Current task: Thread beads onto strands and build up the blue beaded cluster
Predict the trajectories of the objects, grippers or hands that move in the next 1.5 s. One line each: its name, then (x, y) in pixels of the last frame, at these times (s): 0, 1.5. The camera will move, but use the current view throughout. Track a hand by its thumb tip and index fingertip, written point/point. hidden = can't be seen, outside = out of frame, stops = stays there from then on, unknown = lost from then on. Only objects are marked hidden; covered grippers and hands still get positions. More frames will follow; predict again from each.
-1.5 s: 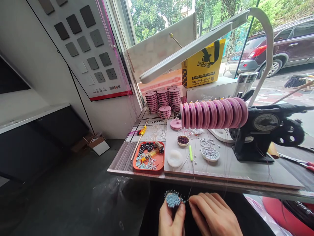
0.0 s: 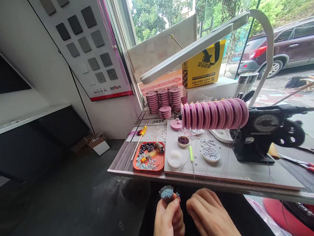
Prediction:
blue beaded cluster: (167, 193) (157, 193)

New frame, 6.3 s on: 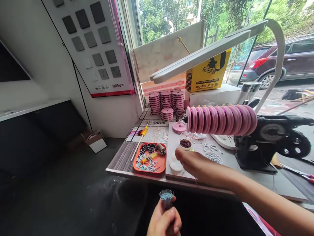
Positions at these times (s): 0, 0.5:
left hand: (174, 205)/(177, 201) (174, 198)/(174, 204)

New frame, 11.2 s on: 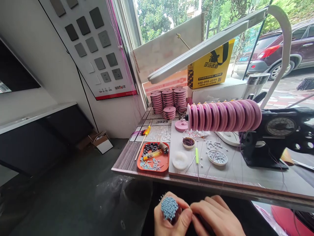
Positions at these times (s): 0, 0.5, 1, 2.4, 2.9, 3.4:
blue beaded cluster: hidden (161, 192) (169, 196) hidden (148, 196) (167, 193)

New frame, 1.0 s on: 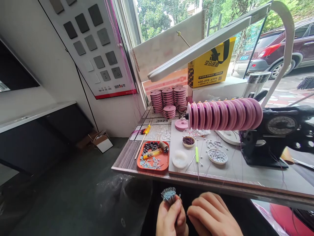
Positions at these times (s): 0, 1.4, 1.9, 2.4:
blue beaded cluster: (169, 195) hidden (148, 195) (167, 192)
right hand: (193, 213)/(192, 221) (194, 209)/(190, 200) unknown

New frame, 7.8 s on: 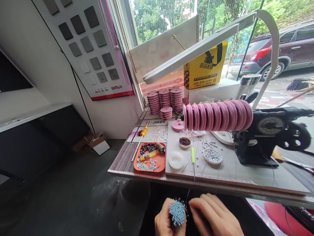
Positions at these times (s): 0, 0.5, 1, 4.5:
blue beaded cluster: hidden hidden (167, 192) (163, 149)

